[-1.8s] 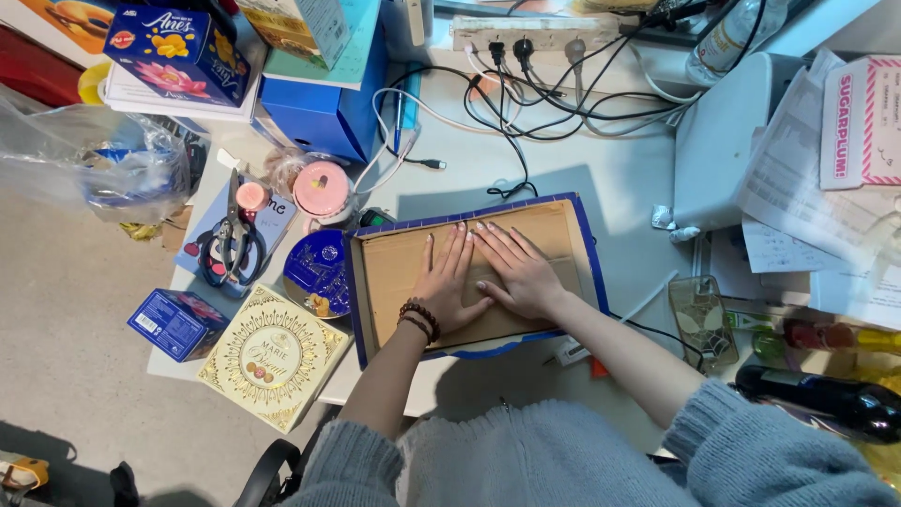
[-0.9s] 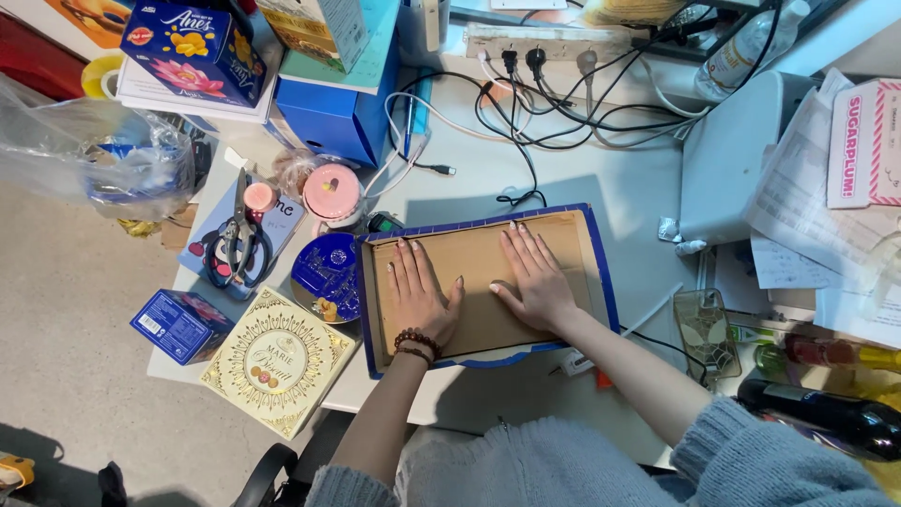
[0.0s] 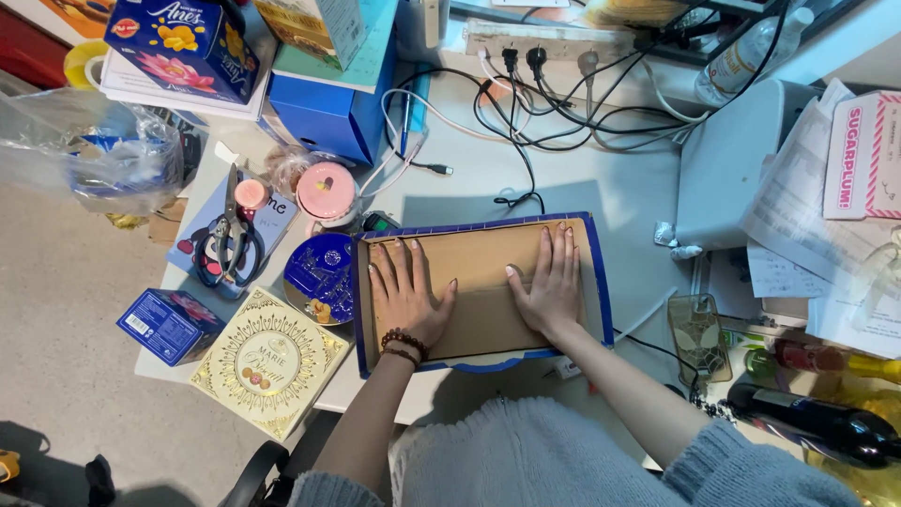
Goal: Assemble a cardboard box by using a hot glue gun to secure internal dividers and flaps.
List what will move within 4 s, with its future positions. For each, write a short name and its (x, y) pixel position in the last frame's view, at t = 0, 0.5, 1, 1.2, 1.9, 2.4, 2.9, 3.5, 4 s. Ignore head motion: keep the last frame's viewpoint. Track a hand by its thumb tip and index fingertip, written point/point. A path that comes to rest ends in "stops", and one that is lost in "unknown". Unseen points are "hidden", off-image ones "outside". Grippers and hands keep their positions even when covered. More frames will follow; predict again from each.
white hot glue gun: (569, 368) (569, 368) (569, 368) (569, 368) (569, 368) (569, 368) (569, 368) (569, 368) (589, 365)
left hand: (457, 283)/(416, 242) (450, 278)/(414, 241) (454, 278)/(402, 243) (457, 277)/(402, 242) (460, 279)/(403, 241) (478, 300)/(458, 245) (482, 302)/(460, 245) (478, 304)/(465, 255) (559, 329)/(562, 286)
right hand: (509, 270)/(545, 233) (506, 271)/(544, 231) (505, 268)/(544, 231) (504, 268)/(545, 230) (491, 297)/(497, 247) (489, 296)/(496, 247) (483, 299)/(495, 245) (674, 341)/(669, 326) (588, 382)/(611, 360)

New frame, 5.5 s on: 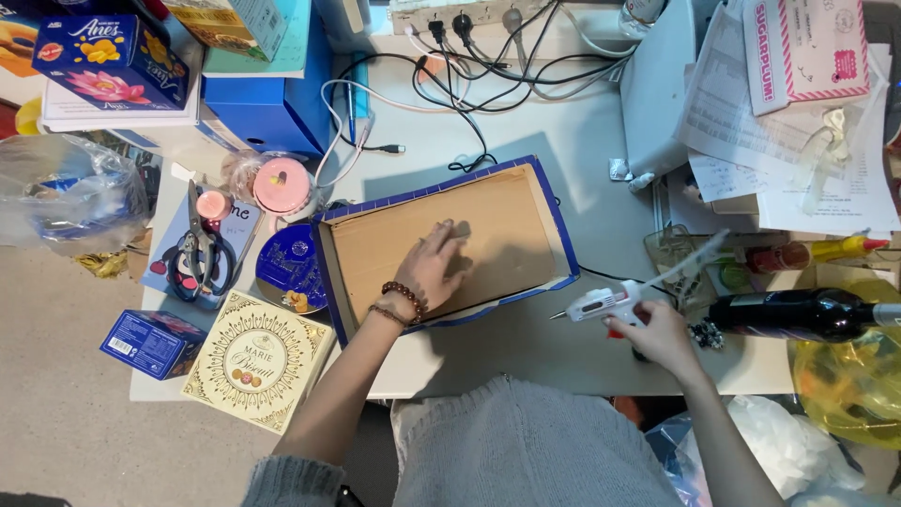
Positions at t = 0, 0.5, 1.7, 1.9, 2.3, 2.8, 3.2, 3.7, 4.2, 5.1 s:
white hot glue gun: (605, 303) (618, 204) (443, 204) (439, 210) (430, 212) (441, 213) (436, 221) (428, 222) (438, 222) (448, 221)
left hand: (465, 277)/(464, 242) (454, 249)/(431, 211) (412, 235)/(377, 176) (411, 235)/(385, 194) (413, 236)/(387, 201) (415, 234)/(393, 195) (414, 238)/(400, 198) (406, 230)/(397, 193) (410, 234)/(396, 195) (418, 235)/(402, 195)
right hand: (605, 324)/(629, 320) (609, 235)/(610, 226) (436, 220)/(460, 242) (431, 227)/(454, 248) (420, 222)/(433, 235) (427, 222)/(444, 228) (431, 232)/(438, 228) (423, 232)/(434, 231) (432, 233)/(448, 233) (443, 232)/(460, 232)

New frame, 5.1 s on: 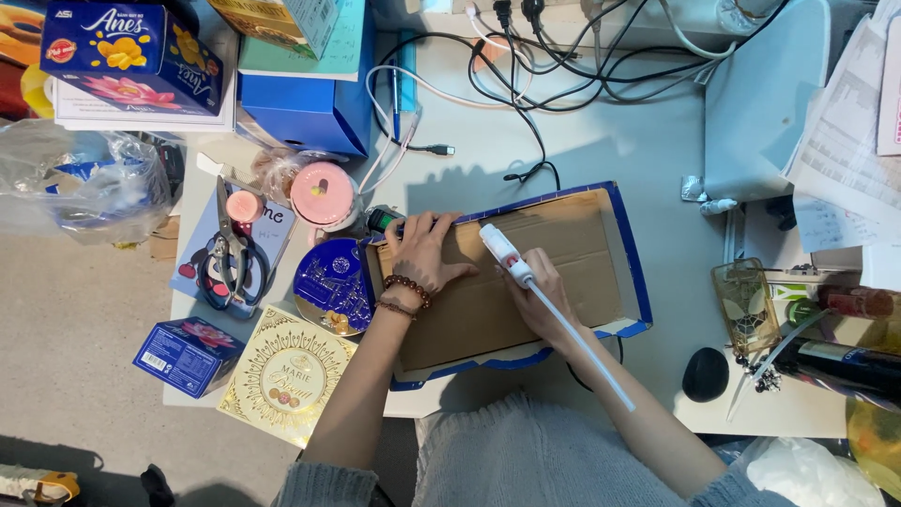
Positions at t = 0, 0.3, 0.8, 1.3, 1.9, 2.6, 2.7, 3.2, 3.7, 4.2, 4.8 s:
white hot glue gun: (507, 255) (530, 248) (530, 250) (552, 245) (508, 259) (495, 261) (501, 259) (511, 259) (508, 259) (520, 257) (524, 253)
right hand: (502, 269)/(520, 270) (523, 264)/(541, 269) (521, 265)/(540, 265) (541, 260)/(560, 263) (499, 275)/(518, 274) (490, 278)/(509, 273) (496, 275)/(513, 274) (511, 280)/(521, 273) (511, 281)/(521, 272) (515, 277)/(531, 270) (529, 279)/(538, 272)

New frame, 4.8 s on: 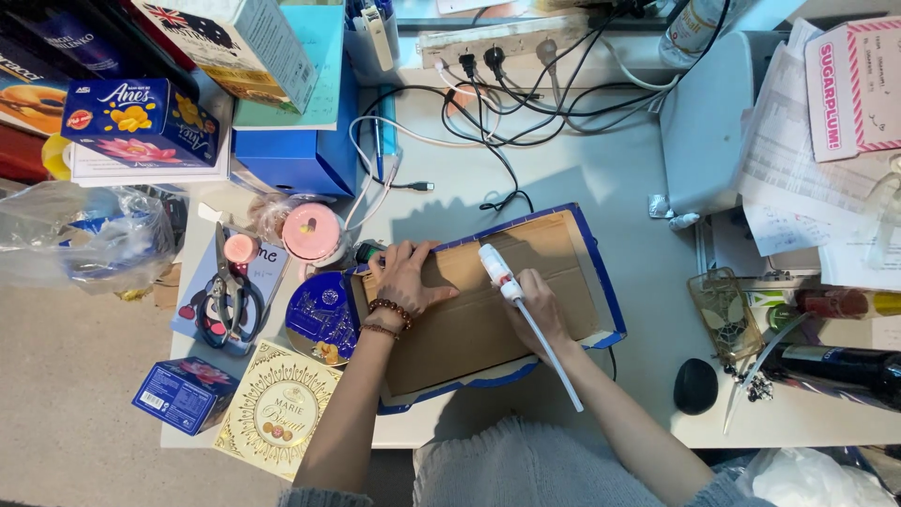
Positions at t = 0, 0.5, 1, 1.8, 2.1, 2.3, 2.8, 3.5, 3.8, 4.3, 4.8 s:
white hot glue gun: (500, 273) (504, 272) (523, 266) (456, 289) (449, 290) (452, 289) (473, 283) (468, 288) (471, 287) (486, 280) (480, 283)
left hand: (453, 293)/(436, 250) (454, 290)/(436, 249) (454, 293)/(436, 251) (439, 291)/(422, 246) (434, 294)/(421, 248) (437, 294)/(421, 246) (454, 294)/(432, 247) stops
right hand: (507, 297)/(515, 290) (503, 293)/(513, 285) (514, 280)/(532, 285) (467, 297)/(474, 296) (471, 297)/(475, 302) (474, 299)/(473, 299) (494, 299)/(495, 295) (482, 305)/(484, 294) (487, 302)/(490, 293) (500, 297)/(506, 292) (494, 300)/(498, 292)

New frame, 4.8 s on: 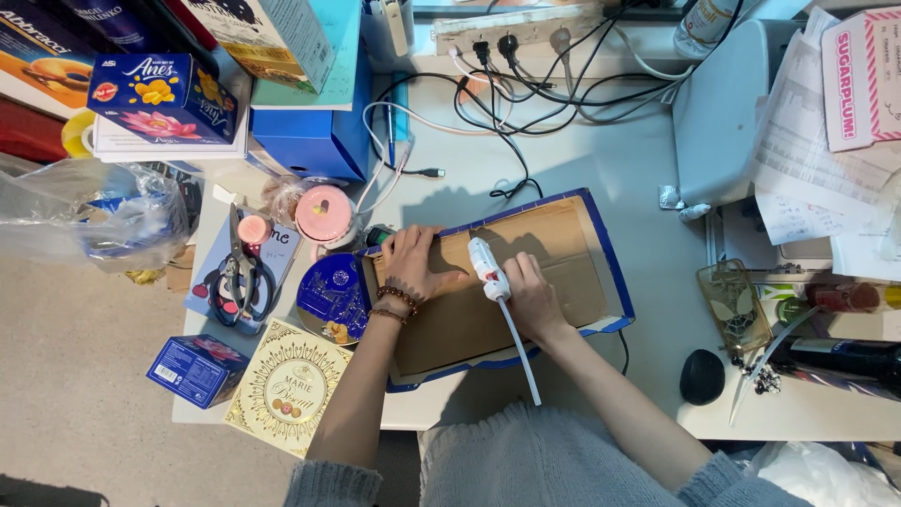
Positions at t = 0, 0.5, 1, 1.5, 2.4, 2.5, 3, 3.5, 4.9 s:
white hot glue gun: (489, 269) (505, 262) (534, 256) (558, 256) (553, 257) (548, 259) (540, 263) (542, 263) (487, 266)
left hand: (462, 279)/(442, 235) (464, 279)/(442, 236) (461, 278)/(451, 230) (466, 282)/(474, 226) (477, 284)/(477, 226) (477, 284)/(477, 228) (475, 284)/(462, 233) (478, 283)/(475, 227) (465, 278)/(455, 233)
right hand: (502, 286)/(507, 278) (516, 280)/(522, 277) (531, 270)/(545, 274) (543, 262)/(542, 275) (539, 261)/(541, 269) (530, 266)/(539, 270) (523, 271)/(532, 275) (524, 271)/(529, 280) (483, 276)/(500, 278)

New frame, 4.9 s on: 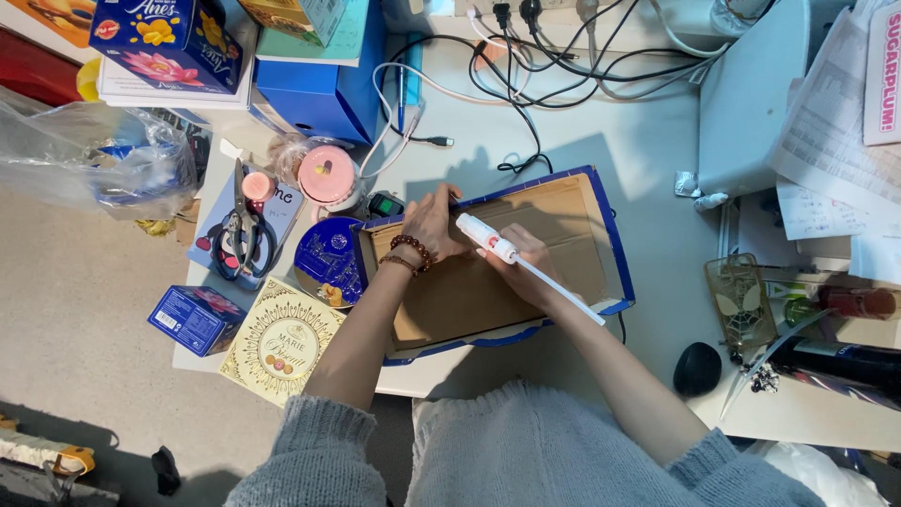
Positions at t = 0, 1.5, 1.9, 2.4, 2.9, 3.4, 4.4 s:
white hot glue gun: (486, 238) (486, 241) (495, 241) (515, 237) (516, 236) (529, 232) (520, 236)
right hand: (481, 247)/(498, 251) (489, 252)/(506, 249) (494, 251)/(509, 248) (510, 245)/(526, 248) (511, 244)/(531, 244) (519, 244)/(540, 248) (520, 243)/(535, 247)

